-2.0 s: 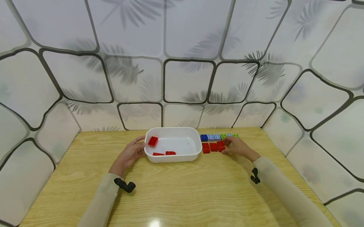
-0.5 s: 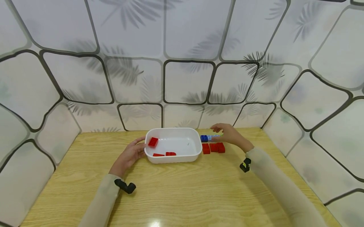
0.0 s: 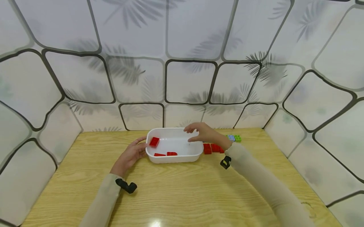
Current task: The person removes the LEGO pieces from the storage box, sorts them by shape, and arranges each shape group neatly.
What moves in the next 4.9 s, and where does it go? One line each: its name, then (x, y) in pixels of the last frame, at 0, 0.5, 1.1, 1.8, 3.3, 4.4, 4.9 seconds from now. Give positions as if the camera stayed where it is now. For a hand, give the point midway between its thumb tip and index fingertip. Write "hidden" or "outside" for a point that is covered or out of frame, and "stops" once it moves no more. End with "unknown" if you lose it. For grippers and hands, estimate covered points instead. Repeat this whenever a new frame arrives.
red square LEGO brick: (172, 154) (172, 154) (171, 153) (171, 150) (172, 140) (203, 134) (218, 134)
right hand: (187, 136) (173, 147) (171, 152) (171, 150) (171, 141) (202, 135) (218, 135)

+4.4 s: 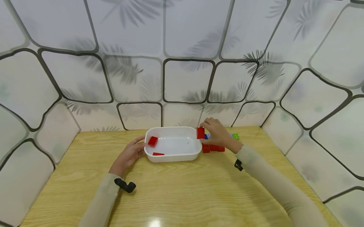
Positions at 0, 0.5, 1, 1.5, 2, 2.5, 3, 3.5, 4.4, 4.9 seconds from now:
red square LEGO brick: (201, 133) (217, 133) (225, 137) (230, 142) (229, 144) stops
right hand: (200, 134) (216, 134) (225, 137) (229, 142) (228, 146) (227, 146) (227, 145) (225, 145) (209, 133) (192, 129)

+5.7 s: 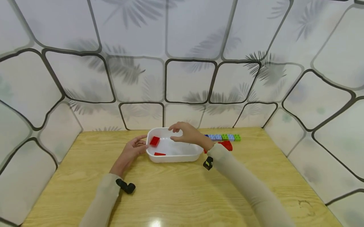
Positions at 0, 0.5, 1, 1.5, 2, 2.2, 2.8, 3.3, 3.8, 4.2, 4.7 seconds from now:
red square LEGO brick: (155, 142) (155, 142) (155, 142) (154, 142) (154, 141) (155, 142) (156, 141) (158, 142) (166, 138) (184, 133) (224, 133)
right hand: (170, 135) (162, 137) (159, 140) (154, 139) (151, 143) (152, 143) (154, 143) (157, 143) (165, 139) (183, 134) (224, 134)

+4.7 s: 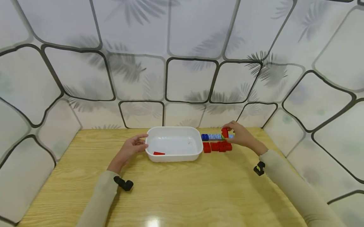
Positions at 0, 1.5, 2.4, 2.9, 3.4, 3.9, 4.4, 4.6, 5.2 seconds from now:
red square LEGO brick: (225, 133) (238, 146) (235, 145) stops
right hand: (224, 134) (239, 146) (236, 146) (236, 145) (234, 142) (214, 131) (191, 130) (184, 131) (165, 144)

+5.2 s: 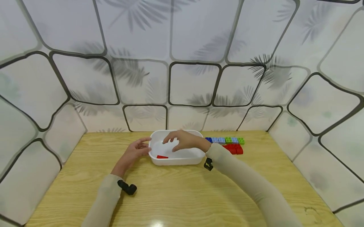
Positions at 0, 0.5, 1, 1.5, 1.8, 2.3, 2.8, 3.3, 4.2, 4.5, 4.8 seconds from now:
red square LEGO brick: (162, 157) (162, 157) (164, 156) (163, 156) (163, 153) (167, 150) (167, 150) (167, 150) (168, 147) (171, 141) (177, 138)
right hand: (168, 147) (162, 156) (165, 154) (162, 155) (164, 153) (168, 151) (167, 151) (166, 151) (167, 147) (171, 142) (177, 139)

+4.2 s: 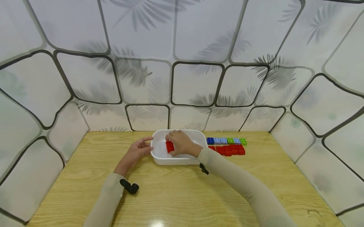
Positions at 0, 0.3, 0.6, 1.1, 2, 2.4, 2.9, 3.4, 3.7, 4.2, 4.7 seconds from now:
red square LEGO brick: (170, 146) (173, 141) (179, 138) (201, 132) (245, 137) (252, 143) (251, 147) (249, 149) stops
right hand: (169, 147) (173, 142) (179, 139) (200, 133) (244, 138) (251, 144) (249, 148) stops

